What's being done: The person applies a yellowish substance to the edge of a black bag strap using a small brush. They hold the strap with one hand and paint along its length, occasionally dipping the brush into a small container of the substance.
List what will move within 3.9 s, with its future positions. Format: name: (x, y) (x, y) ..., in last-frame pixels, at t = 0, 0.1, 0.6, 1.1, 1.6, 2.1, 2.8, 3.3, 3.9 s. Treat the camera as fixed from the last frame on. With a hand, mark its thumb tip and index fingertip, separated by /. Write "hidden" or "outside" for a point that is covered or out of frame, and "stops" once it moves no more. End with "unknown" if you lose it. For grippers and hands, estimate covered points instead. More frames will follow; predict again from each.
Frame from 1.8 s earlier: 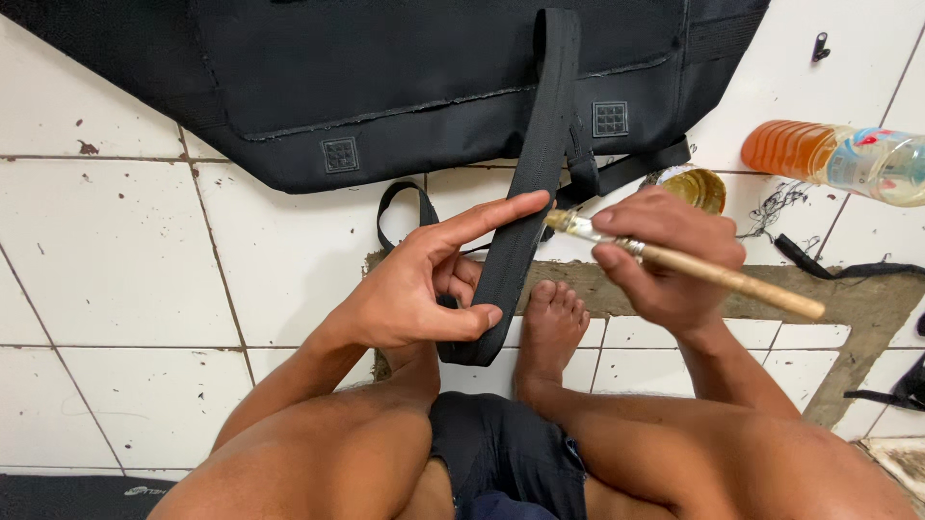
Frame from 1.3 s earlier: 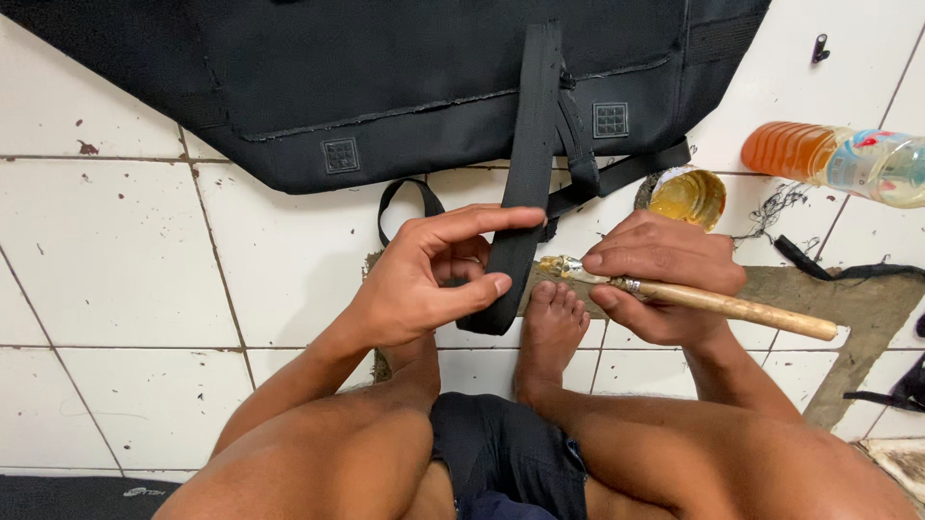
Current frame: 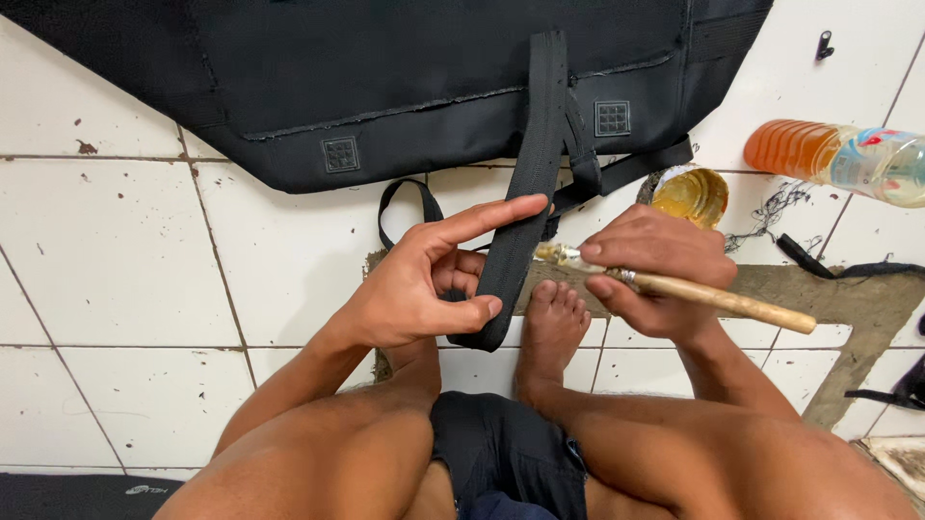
black bag strap: (523, 224) (521, 226) (510, 210) (505, 207) (519, 220) (516, 220) (518, 225) (522, 226) (519, 219)
small wooden-handled brush: (673, 287) (661, 302) (733, 208) (733, 210) (688, 317) (667, 302) (678, 265) (695, 270) (649, 324)
left hand: (496, 302)/(540, 204) (498, 304)/(541, 204) (502, 285)/(527, 184) (501, 272)/(517, 176) (501, 296)/(536, 189) (496, 298)/(535, 189) (496, 302)/(538, 194) (502, 304)/(541, 194) (503, 298)/(535, 185)
right hand: (588, 273)/(591, 255) (571, 293)/(573, 275) (684, 193)/(684, 193) (681, 230)/(677, 246) (584, 301)/(585, 284) (569, 293)/(570, 274) (586, 252)/(588, 236) (607, 249)/(615, 228) (557, 330)/(549, 314)

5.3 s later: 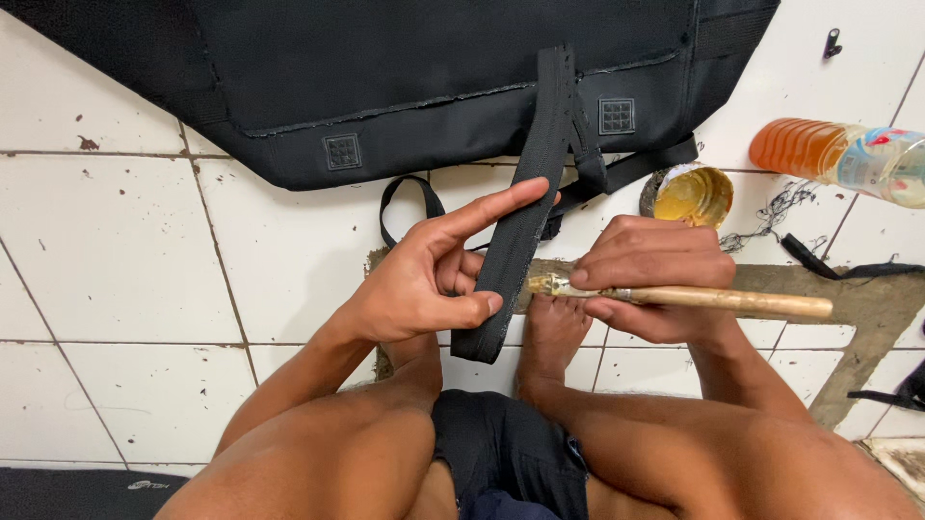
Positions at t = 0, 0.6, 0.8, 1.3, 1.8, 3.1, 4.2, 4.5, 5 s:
black bag strap: (523, 221) (499, 210) (503, 207) (504, 210) (517, 222) (520, 228) (497, 211) stops
small wooden-handled brush: (679, 296) (756, 203) (714, 226) (755, 218) (696, 325) (687, 281) (722, 225) (739, 217) (752, 197)
left hand: (506, 305)/(541, 187) (485, 279)/(516, 173) (480, 291)/(525, 169) (499, 247)/(520, 187) (507, 288)/(536, 184) (500, 295)/(545, 191) (493, 270)/(510, 171) (486, 274)/(518, 177) (483, 278)/(520, 177)
right hand: (583, 302)/(576, 281) (698, 189)/(696, 188) (674, 214)/(676, 213) (705, 245)/(696, 253) (592, 293)/(597, 274) (588, 248)/(593, 234) (680, 207)/(683, 207) (694, 197)/(694, 198) (700, 204)/(698, 209)

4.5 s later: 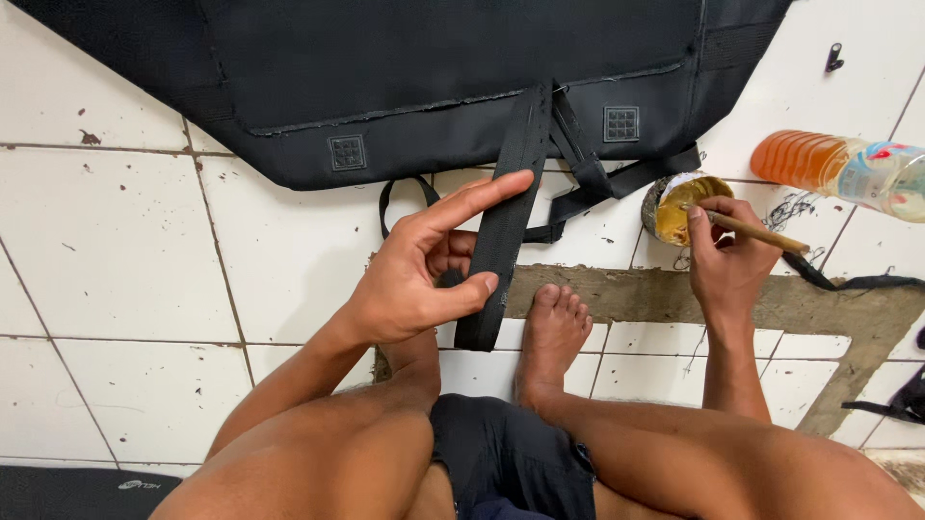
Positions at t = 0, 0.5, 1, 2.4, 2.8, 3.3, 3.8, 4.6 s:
black bag strap: (507, 220) (508, 221) (525, 228) (532, 241) (524, 237) (517, 233) (534, 240) (537, 244)
small wooden-handled brush: (741, 227) (754, 208) (778, 284) (690, 332) (805, 218) (765, 237) (761, 322) (707, 331)
left hand: (493, 278)/(527, 182) (490, 282)/(530, 182) (507, 291)/(548, 192) (507, 306)/(561, 198) (506, 288)/(545, 209) (508, 278)/(536, 190) (516, 289)/(564, 190) (523, 295)/(567, 192)
right hand: (697, 206)/(697, 207) (702, 214)/(700, 218) (698, 293)/(686, 269) (578, 307)/(588, 291) (732, 191)/(731, 198) (712, 215)/(709, 216) (666, 321)/(667, 295) (591, 307)/(595, 290)

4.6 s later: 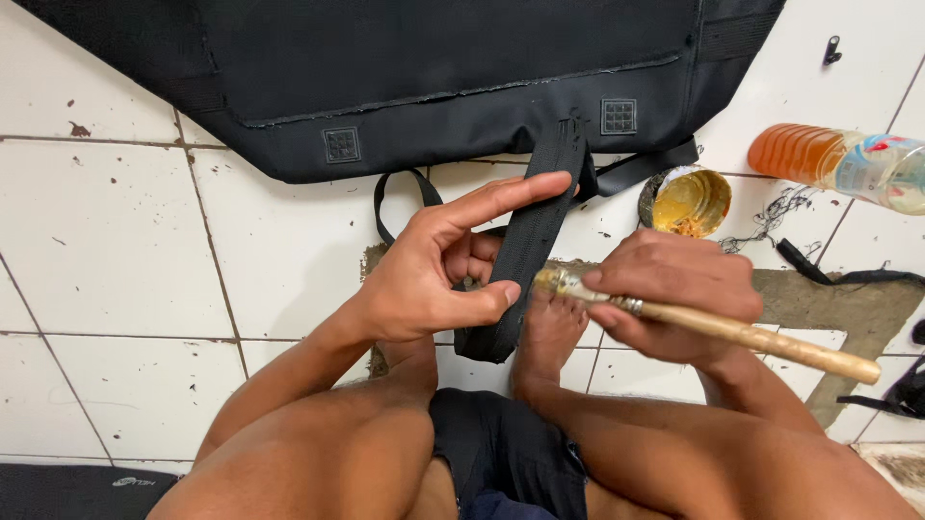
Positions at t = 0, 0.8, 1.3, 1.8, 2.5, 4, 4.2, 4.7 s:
black bag strap: (532, 235) (529, 240) (513, 229) (526, 236) (529, 234) (521, 234) (532, 238) (537, 246)
small wooden-handled brush: (704, 322) (779, 267) (731, 225) (772, 261) (692, 330) (763, 208) (752, 217) (719, 341)
left hand: (518, 288)/(562, 183) (499, 301)/(562, 185) (509, 250)/(532, 192) (514, 289)/(552, 179) (513, 293)/(560, 181) (515, 261)/(544, 203) (527, 290)/(557, 179) (523, 299)/(566, 183)
right hand: (586, 299)/(591, 283) (698, 234)/(702, 215) (689, 212)/(691, 207) (694, 275)/(681, 251) (582, 319)/(584, 298) (710, 205)/(705, 209) (695, 242)/(686, 242) (599, 323)/(606, 298)

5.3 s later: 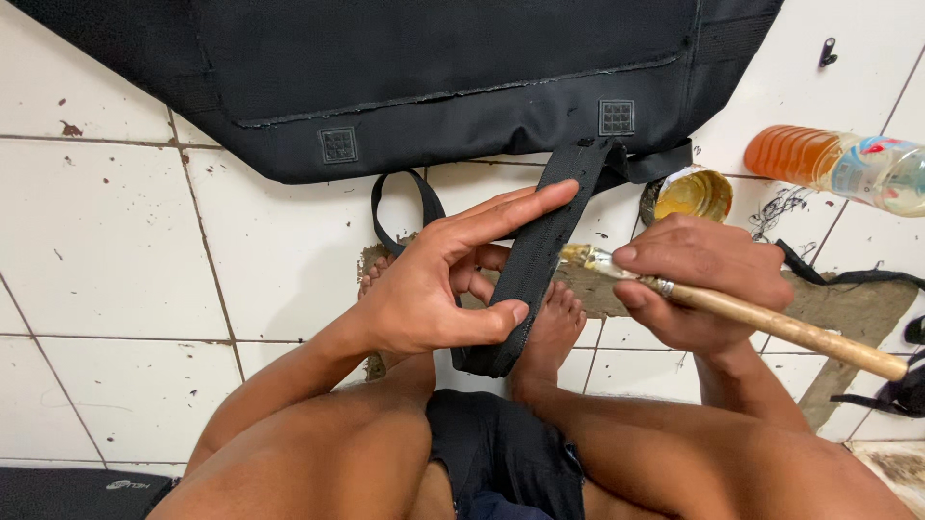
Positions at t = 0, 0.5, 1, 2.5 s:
small wooden-handled brush: (728, 306) (805, 233) (730, 227) (751, 359)
left hand: (520, 306)/(570, 191) (513, 309)/(566, 191) (521, 265)/(543, 206) (543, 309)/(585, 201)
right hand: (619, 277)/(628, 262) (750, 210)/(747, 200) (684, 212)/(684, 211) (618, 332)/(623, 314)

